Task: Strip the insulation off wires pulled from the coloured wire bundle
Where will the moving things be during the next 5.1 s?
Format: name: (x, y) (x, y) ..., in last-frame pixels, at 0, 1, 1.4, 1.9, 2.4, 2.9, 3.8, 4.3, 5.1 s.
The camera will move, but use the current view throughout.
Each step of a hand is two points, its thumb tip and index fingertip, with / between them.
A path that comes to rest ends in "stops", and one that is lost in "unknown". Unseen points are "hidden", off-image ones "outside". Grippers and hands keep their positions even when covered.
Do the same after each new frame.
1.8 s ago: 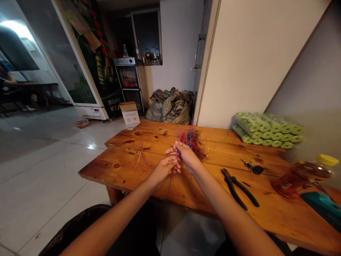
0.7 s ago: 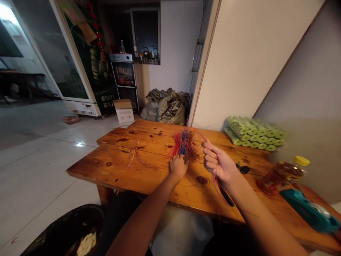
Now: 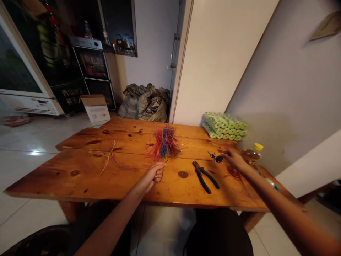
green-handled cutting pliers: (202, 175) (201, 159) (176, 180) (171, 184) (171, 183) (171, 182) (170, 183) (168, 183) (167, 184)
thin red wire strands: (234, 169) (219, 166) (215, 164) stops
left hand: (164, 165)/(165, 167) (163, 170)/(167, 170) (163, 171)/(165, 170) (160, 170)/(160, 174) (163, 172)/(162, 175) (164, 172)/(164, 176) (165, 172)/(165, 174) stops
right hand: (222, 154)/(223, 155) (206, 169)/(209, 171) (175, 186)/(175, 191) (169, 191)/(169, 195) (171, 188)/(169, 194) (172, 188)/(170, 194) (170, 190)/(171, 197) (169, 188)/(167, 195) (166, 190)/(165, 196)

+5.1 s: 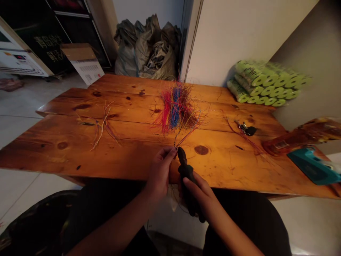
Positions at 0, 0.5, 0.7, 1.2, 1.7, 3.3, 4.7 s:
green-handled cutting pliers: (186, 175) (187, 175) (189, 176) (188, 175) (188, 174) (198, 151) hidden
orange and yellow wire strands: (105, 122) (105, 122) (105, 122) (105, 122) (105, 122) (105, 122) (144, 121)
left hand: (177, 149)/(176, 152) (178, 148)/(176, 151) (179, 147)/(177, 152) (177, 149)/(177, 151) (176, 147)/(174, 149) (203, 187)/(202, 186) (192, 163)/(193, 161)
right hand: (183, 177)/(180, 181) (188, 174)/(180, 182) (192, 174)/(180, 184) (186, 176)/(181, 181) (189, 174)/(181, 182) (261, 106)/(259, 116) (145, 125)/(132, 116)

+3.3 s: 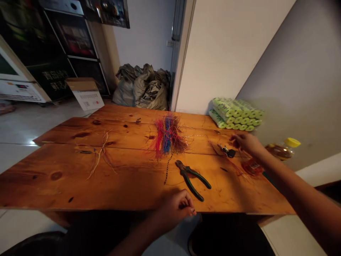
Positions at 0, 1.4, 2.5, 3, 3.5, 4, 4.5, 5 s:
green-handled cutting pliers: (188, 175) hidden (187, 176) (206, 167) (186, 197) stops
orange and yellow wire strands: (103, 149) (144, 150) (167, 166) (168, 169) (166, 166) (168, 168) stops
left hand: (194, 210)/(193, 209) (183, 187)/(183, 184) (170, 170)/(173, 168) (169, 170)/(168, 165) (166, 170)/(165, 166) (170, 173)/(168, 172) stops
right hand: (232, 135)/(233, 143) (144, 154)/(133, 147) (187, 184)/(198, 171) (209, 172)/(203, 174) (189, 203)/(185, 211) (186, 200)/(184, 213) (185, 201)/(182, 212) (184, 203)/(180, 208)

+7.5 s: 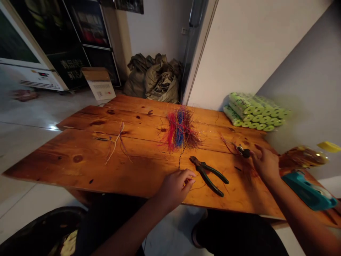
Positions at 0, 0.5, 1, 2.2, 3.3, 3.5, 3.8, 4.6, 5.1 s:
green-handled cutting pliers: (205, 171) (205, 171) (205, 171) (203, 170) (193, 204) (189, 202) (189, 197) (185, 191) (180, 182)
purple and red wire strands: (123, 146) (123, 146) (175, 152) (174, 163) (166, 157) (166, 157) (167, 158) (164, 156) (171, 154)
right hand: (250, 149)/(251, 146) (121, 147)/(131, 153) (171, 156)/(172, 171) (201, 175)/(207, 165) (193, 199)/(182, 211) (190, 196)/(180, 209) (188, 193)/(183, 206) (181, 189)/(182, 207) (177, 178)/(175, 188)

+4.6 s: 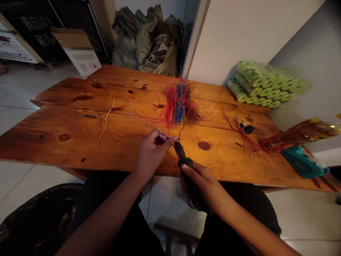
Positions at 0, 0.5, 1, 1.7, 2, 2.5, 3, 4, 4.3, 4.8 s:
green-handled cutting pliers: (186, 166) (180, 157) (180, 156) (180, 157) (180, 157) (205, 143) (211, 139) (213, 144) stops
purple and red wire strands: (163, 133) (170, 130) (169, 126) (170, 127) (169, 127) (168, 128) (168, 128) (251, 142) hidden hidden
white and yellow wire strands: (107, 119) (107, 119) (107, 119) (107, 119) (107, 119) (107, 119) (107, 119) (105, 110) (111, 111) (128, 85)
left hand: (176, 136)/(167, 142) (174, 130)/(169, 135) (174, 131)/(172, 133) (174, 132)/(172, 134) (172, 131)/(171, 133) (168, 127)/(166, 129) (168, 127)/(168, 128) (117, 124)/(115, 121) (117, 123)/(115, 121) (128, 122)/(126, 107)
right hand: (182, 164)/(183, 181) (177, 153)/(175, 163) (179, 153)/(173, 159) (178, 153)/(175, 161) (180, 152)/(176, 162) (200, 142)/(201, 148) (206, 141)/(209, 136) (250, 146)/(247, 141) (247, 150)/(244, 145) (254, 150)/(249, 147)

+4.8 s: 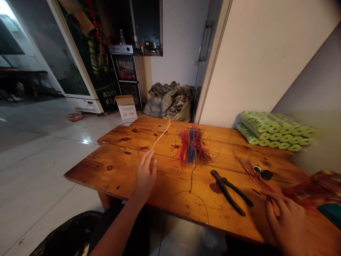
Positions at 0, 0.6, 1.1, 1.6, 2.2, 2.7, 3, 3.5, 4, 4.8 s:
green-handled cutting pliers: (225, 187) (224, 185) (229, 186) (232, 191) (204, 200) (204, 201) (203, 202) (213, 196) (209, 188) (211, 190)
white and yellow wire strands: (159, 139) (202, 164) (188, 163) (180, 162) (188, 167) (190, 169) (190, 169) (181, 164) (183, 163) (254, 164)
left hand: (155, 161)/(155, 151) (191, 178)/(194, 175) (184, 175)/(189, 175) (185, 175)/(187, 173) (190, 180)/(189, 180) (191, 182)/(191, 182) (191, 182)/(191, 183) (185, 176)/(184, 175) (186, 177)/(183, 175) (192, 193)/(189, 195)
right hand: (267, 199)/(263, 195) (230, 199)/(237, 189) (228, 189)/(233, 189) (228, 196)/(226, 197) (202, 205)/(201, 205) (202, 204)/(204, 213) (203, 205)/(203, 217) (211, 200)/(209, 199) (207, 192)/(212, 183) (258, 166)/(262, 170)

